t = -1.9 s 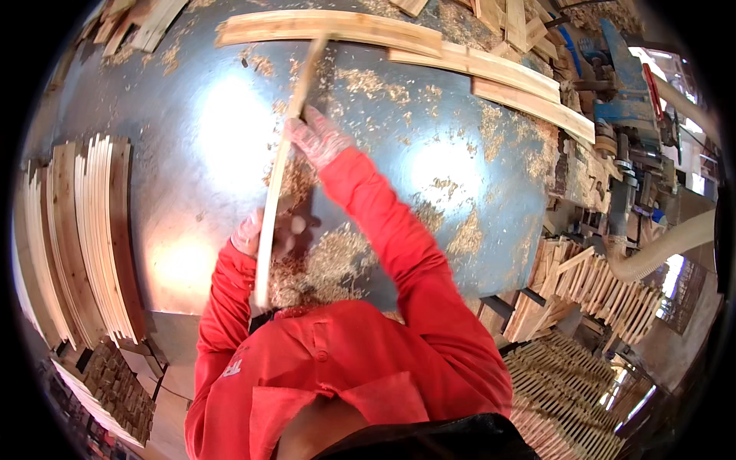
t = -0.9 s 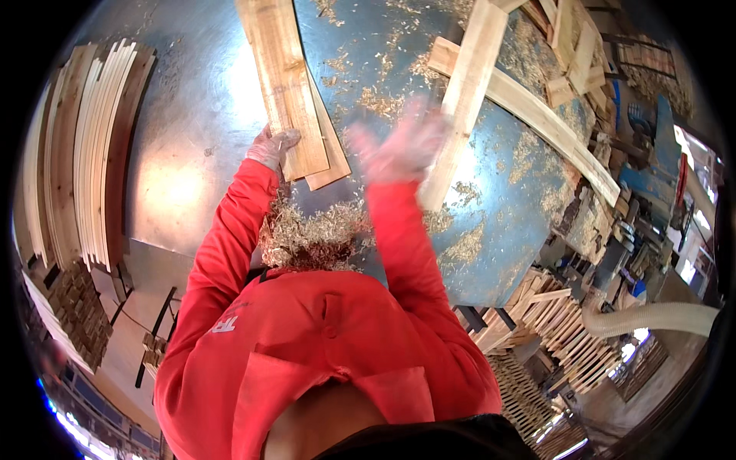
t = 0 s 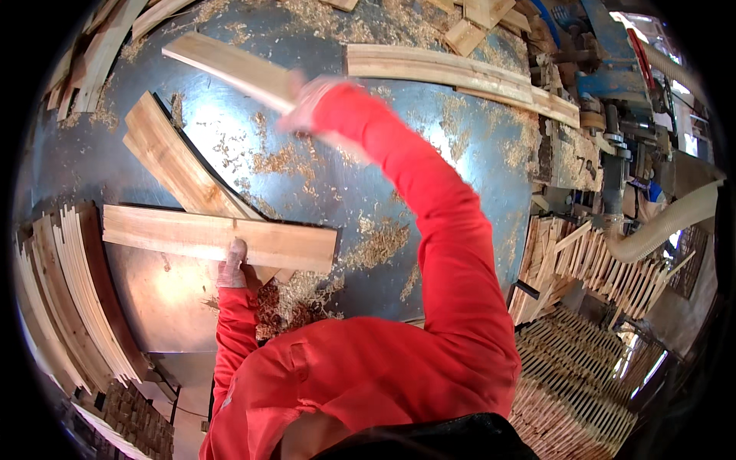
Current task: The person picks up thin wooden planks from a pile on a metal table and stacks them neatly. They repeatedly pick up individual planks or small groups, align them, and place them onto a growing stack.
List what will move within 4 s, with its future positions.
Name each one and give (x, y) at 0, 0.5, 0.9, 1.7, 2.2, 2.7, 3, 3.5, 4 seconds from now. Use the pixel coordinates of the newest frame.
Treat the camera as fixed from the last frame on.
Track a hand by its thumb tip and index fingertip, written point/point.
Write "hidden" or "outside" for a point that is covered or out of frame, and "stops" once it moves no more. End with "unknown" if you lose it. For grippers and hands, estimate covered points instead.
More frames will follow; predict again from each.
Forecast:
thin wooden plank: (219, 238) (200, 227) (200, 227) hidden hidden hidden hidden hidden hidden
thin wooden plank: (267, 85) (209, 186) (210, 179) hidden hidden hidden hidden hidden hidden
thin wooden plank: (443, 66) (412, 62) (422, 69) (227, 189) hidden hidden hidden hidden hidden
bundle of wooden planks: hidden hidden hidden (168, 219) (187, 178) (186, 219) (146, 261) (112, 289) (107, 290)
left hand: (230, 242)/(236, 239) (237, 250)/(239, 237) (234, 253)/(241, 242) (185, 260)/(163, 254) (221, 258)/(176, 236) (208, 262)/(205, 249) (168, 310)/(182, 303) (147, 325)/(115, 331) (142, 309)/(122, 299)
right hand: (283, 129)/(303, 90) (415, 74)/(418, 28) (444, 86)/(435, 37) (223, 112)/(223, 117) (219, 177)/(229, 177) (197, 243)/(211, 187) (169, 296)/(171, 234) (141, 314)/(144, 268) (131, 279)/(135, 268)

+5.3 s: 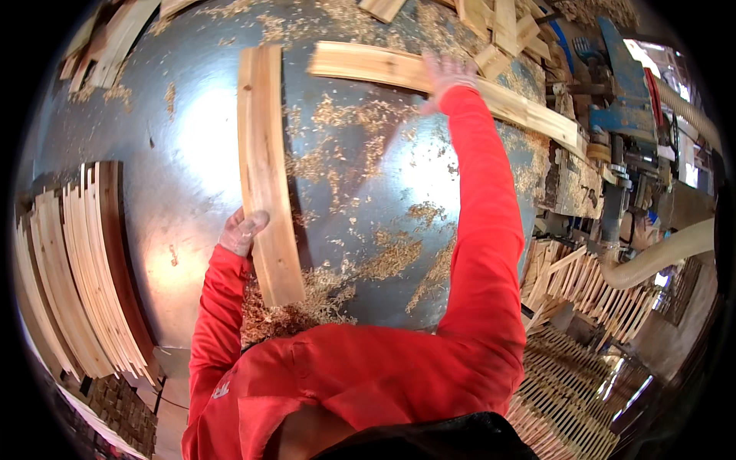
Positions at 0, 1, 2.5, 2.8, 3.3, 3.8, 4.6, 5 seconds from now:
thin wooden plank: (265, 178) (271, 156) hidden hidden hidden hidden hidden hidden
thin wooden plank: (416, 71) (324, 146) hidden hidden hidden hidden hidden hidden
bundle of wooden planks: hidden hidden (259, 157) (257, 157) (251, 172) (254, 161) (249, 146) (226, 194)
thin wooden plank: hidden hidden (440, 75) (376, 130) hidden hidden hidden hidden
thin wooden plank: hidden hidden hidden (543, 124) (507, 112) (407, 140) hidden hidden
thin wooden plank: hidden hidden hidden hidden hidden (564, 136) (452, 125) (235, 203)
left hand: (256, 218)/(263, 210) (293, 216)/(294, 207) (274, 221)/(223, 204) (265, 229)/(220, 206) (269, 231)/(207, 213) (265, 230)/(202, 214) (268, 237)/(214, 212) (281, 256)/(226, 228)
right hand: (414, 104)/(421, 48) (335, 182)/(344, 152) (456, 85)/(439, 55) (386, 128)/(376, 128) (459, 101)/(460, 66) (321, 136)/(319, 142) (465, 117)/(466, 117) (278, 183)/(273, 174)

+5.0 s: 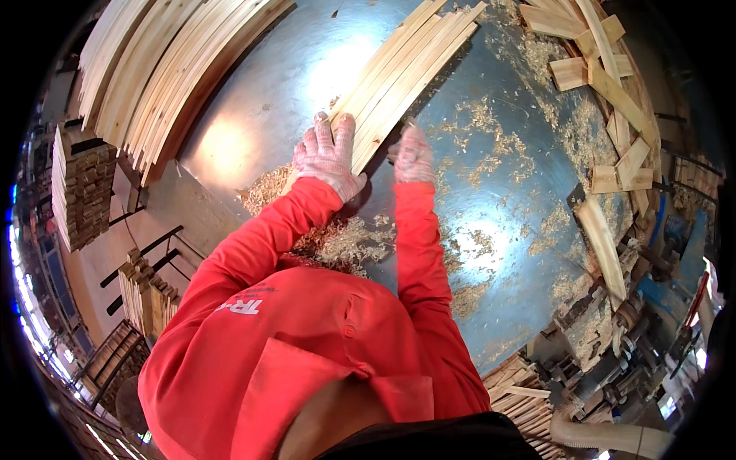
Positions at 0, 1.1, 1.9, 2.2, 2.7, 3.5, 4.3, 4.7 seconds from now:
bundle of wooden planks: (391, 83) (216, 91) (231, 78) stops
thin wooden plank: (604, 247) (604, 247) (507, 137) (504, 124) (485, 117) (509, 121) hidden hidden
thin wooden plank: hidden hidden (606, 224) (597, 201) (468, 126) (485, 122) hidden hidden
thin wooden plank: hidden hidden hidden (620, 275) (620, 275) (483, 152) hidden hidden
thin wooden plank: hidden hidden hidden hidden hidden (624, 260) (546, 150) (509, 202)
left hand: (360, 176)/(341, 116) (193, 162)/(175, 140) (392, 173)/(408, 122) (377, 164)/(389, 144) (378, 179)/(374, 144) (392, 183)/(387, 164) (321, 171)/(298, 137) (329, 169)/(308, 135)
right hand: (407, 124)/(404, 117) (209, 144)/(241, 132) (426, 167)/(423, 161) (560, 167)/(574, 145) (513, 144)/(523, 129) (526, 175)/(532, 158) (532, 155)/(538, 131) (502, 213)/(521, 201)

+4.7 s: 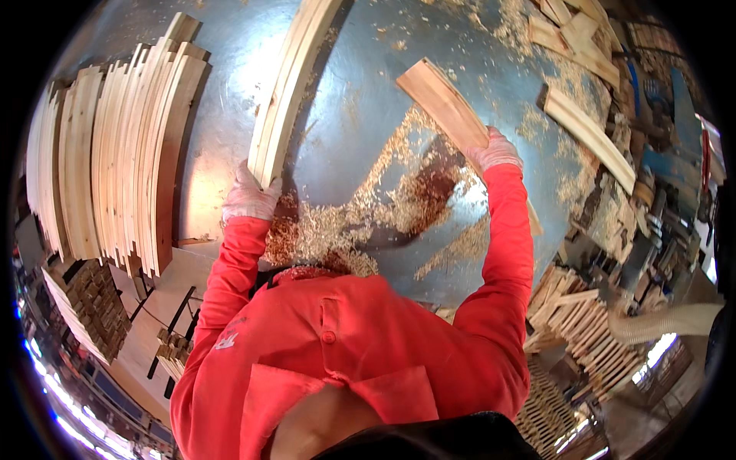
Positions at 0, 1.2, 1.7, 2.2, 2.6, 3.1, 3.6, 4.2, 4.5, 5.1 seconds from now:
thin wooden plank: (466, 132) (303, 132) (77, 202) hidden hidden hidden hidden hidden hidden hidden
bundle of wooden planks: (287, 80) (234, 106) (216, 107) (230, 99) (224, 101) (268, 80) (268, 85) (260, 85) (258, 80) (270, 80)
thin wooden plank: (592, 136) (592, 136) (592, 136) (592, 136) (404, 17) (491, 180) (300, 108) hidden hidden hidden
thin wooden plank: hidden hidden hidden (560, 99) (560, 99) (560, 99) (560, 99) (419, 82) (298, 89) hidden
thin wooden plank: hidden hidden hidden hidden hidden hidden (609, 160) (609, 160) (609, 160) (428, 49)
left hand: (277, 183)/(244, 162) (231, 202)/(209, 189) (223, 197)/(217, 185) (223, 204)/(205, 185) (226, 213)/(202, 200) (271, 171)/(234, 143) (263, 197)/(221, 164) (259, 201)/(212, 169) (262, 190)/(218, 151) (278, 188)/(227, 152)
right hand: (468, 144)/(483, 123) (347, 123)/(359, 106) (100, 188)/(114, 152) (286, 39)/outside (411, 38)/(427, 13) (339, 122)/(386, 98) (294, 112)/(321, 97) (382, 86)/(389, 85) (349, 80)/(378, 76) (439, 39)/(468, 45)

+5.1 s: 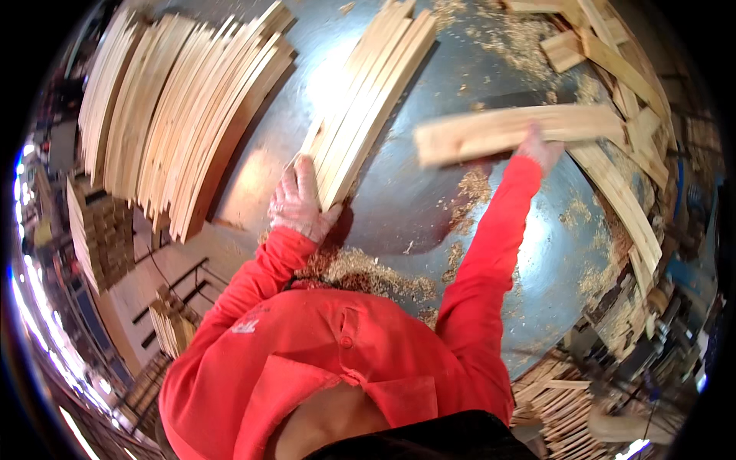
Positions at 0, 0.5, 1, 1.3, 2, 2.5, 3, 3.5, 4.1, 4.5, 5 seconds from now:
bundle of wooden planks: (362, 103) (342, 118) (293, 146) (241, 148) (241, 141) (181, 101) (146, 85) (140, 59) (170, 63) stops
thin wooden plank: (517, 129) (334, 125) hidden hidden hidden hidden hidden hidden hidden hidden hidden
thin wooden plank: (621, 201) (621, 201) (621, 201) (621, 201) (621, 201) (621, 201) (621, 201) (621, 201) (422, 79) (501, 194) (501, 194)
thin wooden plank: hidden hidden hidden hidden hidden hidden hidden hidden (593, 188) (577, 183) (478, 167)
left hand: (339, 209)/(302, 158) (337, 194)/(312, 136) (267, 200)/(284, 192) (217, 219)/(209, 210) (158, 117)/(129, 106) (132, 88)/(111, 84) (117, 72)/(101, 71) (161, 100)/(162, 80) (345, 119)/(350, 112) (444, 181)/(437, 186) (436, 217)/(439, 205)
right hand: (523, 114)/(546, 125) (409, 151)/(408, 147) (311, 192)/(337, 147) (271, 193)/(291, 175) (258, 174)/(276, 163) (205, 144)/(221, 130) (167, 94)/(178, 86) (200, 87)/(208, 78) (404, 130)/(412, 126) (563, 178)/(561, 151) (459, 212)/(508, 192)

